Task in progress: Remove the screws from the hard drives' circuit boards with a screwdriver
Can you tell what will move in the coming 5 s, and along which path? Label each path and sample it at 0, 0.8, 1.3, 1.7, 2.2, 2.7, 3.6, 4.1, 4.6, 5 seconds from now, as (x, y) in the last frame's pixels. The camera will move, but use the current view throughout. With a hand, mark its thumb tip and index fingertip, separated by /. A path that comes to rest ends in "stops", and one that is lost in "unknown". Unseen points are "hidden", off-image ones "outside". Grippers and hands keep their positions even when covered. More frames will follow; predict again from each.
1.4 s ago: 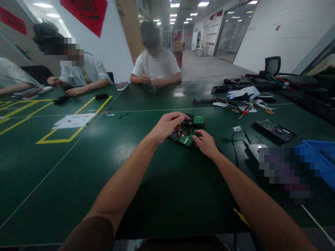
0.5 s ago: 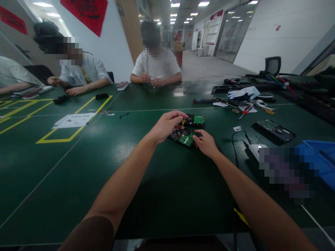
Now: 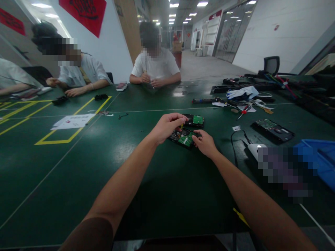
small yellow and black screwdriver: (182, 125) (181, 121) (185, 122) (186, 121) (184, 118) (180, 119) (179, 119) (179, 118) (180, 120) (180, 123)
left hand: (186, 119)/(188, 121) (183, 118)/(185, 117) (184, 118)/(189, 116) (184, 120)/(188, 117) (186, 120)/(186, 117) (182, 118)/(185, 116) stops

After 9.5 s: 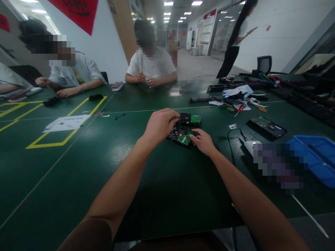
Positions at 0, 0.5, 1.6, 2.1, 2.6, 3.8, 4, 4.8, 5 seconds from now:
right hand: (190, 135)/(191, 131) (191, 135)/(191, 131) (193, 133)/(191, 131) (195, 133)/(192, 129) (193, 133)/(191, 129) (199, 128)/(198, 128) (196, 131)/(198, 128) (201, 127)/(200, 128) (197, 129)/(197, 129)

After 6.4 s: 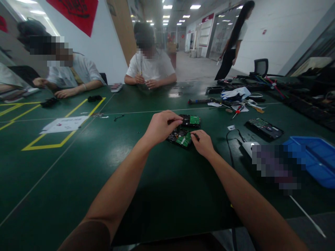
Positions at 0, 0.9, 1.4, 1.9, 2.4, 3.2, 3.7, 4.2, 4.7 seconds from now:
left hand: (181, 121)/(184, 120) (179, 120)/(182, 120) (180, 119)/(184, 118) (184, 121)/(186, 119) (178, 118)/(180, 117) (182, 117)/(184, 117) (179, 118)/(180, 116) (177, 116)/(180, 118) (178, 116)/(177, 117)

